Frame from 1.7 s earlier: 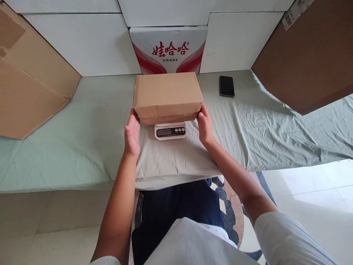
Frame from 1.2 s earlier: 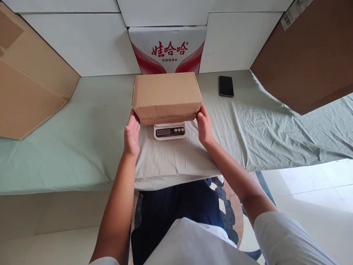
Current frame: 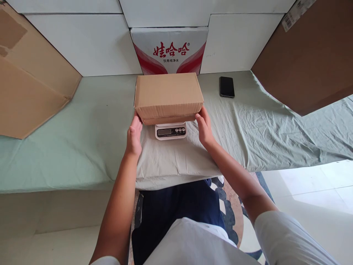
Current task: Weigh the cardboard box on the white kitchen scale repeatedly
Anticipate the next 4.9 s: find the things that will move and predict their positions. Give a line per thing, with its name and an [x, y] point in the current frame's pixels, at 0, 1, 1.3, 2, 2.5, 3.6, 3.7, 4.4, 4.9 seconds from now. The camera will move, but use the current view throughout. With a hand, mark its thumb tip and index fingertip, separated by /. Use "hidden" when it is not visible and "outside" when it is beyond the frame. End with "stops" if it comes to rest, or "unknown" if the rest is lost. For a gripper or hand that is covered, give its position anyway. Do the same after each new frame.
small brown cardboard box: [168, 97] [165, 81] [164, 63] [165, 80] stops
left hand: [129, 127]/[143, 108] [123, 115]/[141, 94] unknown
right hand: [196, 114]/[193, 103] [191, 108]/[195, 85] [190, 82]/[189, 64] [186, 88]/[186, 80] [193, 85]/[196, 80] [188, 86]/[185, 82] unknown

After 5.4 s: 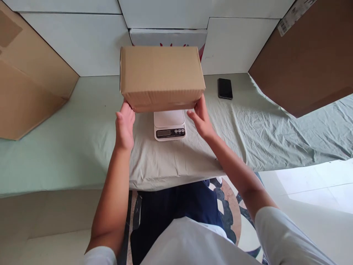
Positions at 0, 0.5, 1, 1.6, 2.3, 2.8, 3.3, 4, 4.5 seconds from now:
small brown cardboard box: [162, 77] [167, 96] [168, 99] stops
left hand: [114, 107]/[134, 92] [131, 127]/[143, 110] [131, 127]/[142, 110] [112, 131]/[124, 112] [115, 130]/[126, 112] [120, 131]/[129, 112] [124, 130]/[132, 112] [127, 130]/[136, 112] [127, 130]/[137, 111]
right hand: [189, 109]/[193, 83] [189, 124]/[194, 101] [189, 123]/[193, 102] [203, 116]/[208, 99] [201, 115]/[199, 101] [198, 115]/[193, 104] stops

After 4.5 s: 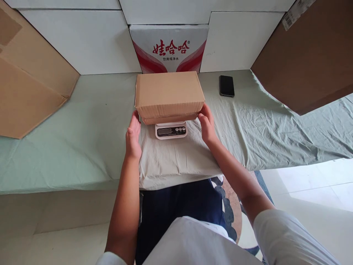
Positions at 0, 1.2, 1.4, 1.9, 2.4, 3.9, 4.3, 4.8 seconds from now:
small brown cardboard box: [169, 96] [169, 96] [169, 96] [169, 96] [169, 96] [168, 61] [167, 77] [167, 79]
left hand: [128, 128]/[137, 110] [129, 128]/[139, 109] [129, 128]/[139, 109] [129, 127]/[139, 109] [128, 128]/[140, 109] [144, 89]/[143, 85] [146, 92]/[149, 84] [128, 87]/[144, 84]
right hand: [200, 114]/[195, 103] [200, 114]/[197, 101] [200, 113]/[197, 100] [199, 114]/[197, 101] [199, 114]/[196, 101] [186, 83]/[195, 71] [181, 88]/[188, 82] [186, 86]/[192, 81]

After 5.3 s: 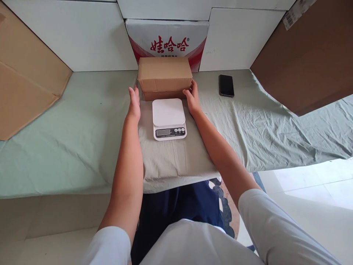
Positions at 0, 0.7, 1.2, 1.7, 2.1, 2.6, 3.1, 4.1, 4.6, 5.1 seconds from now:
small brown cardboard box: [165, 77] [165, 77] [165, 77] [165, 77] [164, 76] [164, 73] [165, 73] [168, 95] stops
left hand: [128, 86]/[139, 82] [131, 84]/[145, 80] [130, 85]/[145, 81] [129, 86]/[144, 82] [126, 85]/[141, 80] [127, 84]/[141, 78] [118, 99]/[140, 85] [127, 125]/[140, 106] [116, 127]/[127, 103] [113, 126]/[128, 104]
right hand: [183, 88]/[188, 79] [182, 88]/[186, 80] [182, 88]/[185, 80] [180, 89]/[184, 79] [180, 90]/[184, 77] [181, 87]/[186, 74] [188, 98]/[191, 76] [190, 117]/[193, 99] [197, 115]/[203, 96] [200, 112]/[201, 97]

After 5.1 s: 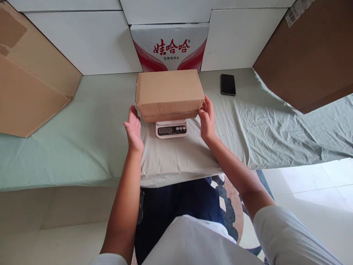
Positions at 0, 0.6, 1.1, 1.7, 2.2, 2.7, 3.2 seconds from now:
left hand: [119, 124]/[133, 104] [119, 123]/[133, 104] [120, 122]/[134, 104] [121, 119]/[134, 101] [127, 117]/[139, 103] [130, 121]/[143, 106] [133, 122]/[146, 107]

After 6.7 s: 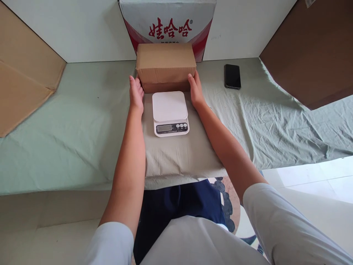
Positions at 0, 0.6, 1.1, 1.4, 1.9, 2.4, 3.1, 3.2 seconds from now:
small brown cardboard box: [166, 67] [166, 67] [168, 62] [170, 86] stops
left hand: [126, 76]/[141, 72] [126, 73]/[143, 70] [120, 100]/[139, 80] [128, 121]/[141, 100] [126, 119]/[140, 100] [90, 118]/[85, 95] [104, 117]/[114, 95] [105, 116]/[115, 96]
right hand: [189, 71]/[188, 66] [188, 74]/[187, 65] [198, 93]/[203, 67] [197, 108]/[197, 89] [196, 109]/[197, 92] [230, 96]/[234, 81] [223, 94]/[216, 93] [222, 94]/[215, 93]

